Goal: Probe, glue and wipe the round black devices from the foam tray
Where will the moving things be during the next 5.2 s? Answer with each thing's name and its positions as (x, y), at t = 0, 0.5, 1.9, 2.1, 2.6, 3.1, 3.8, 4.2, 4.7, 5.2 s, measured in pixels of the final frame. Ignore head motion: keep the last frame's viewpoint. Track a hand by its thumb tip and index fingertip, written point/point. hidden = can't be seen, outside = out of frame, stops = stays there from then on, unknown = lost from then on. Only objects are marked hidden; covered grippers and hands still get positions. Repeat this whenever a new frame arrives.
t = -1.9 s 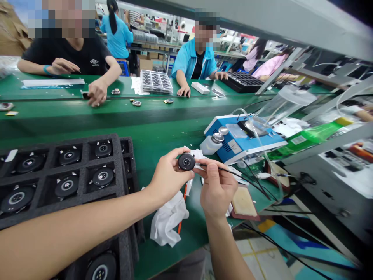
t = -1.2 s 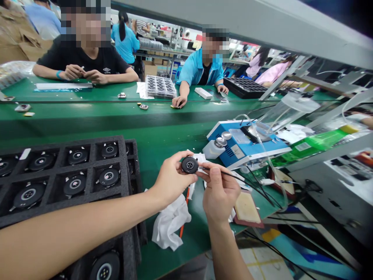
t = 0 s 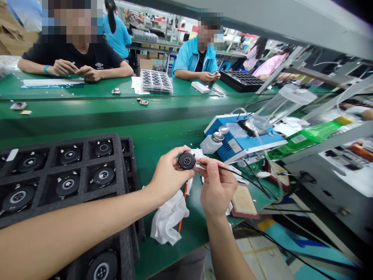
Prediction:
left hand: (196, 176)/(194, 154) (195, 176)/(194, 154) (195, 176)/(193, 155) (195, 176)/(193, 154) (196, 176)/(192, 153) (197, 176)/(193, 153) (197, 174)/(193, 151) (199, 172)/(193, 151) stops

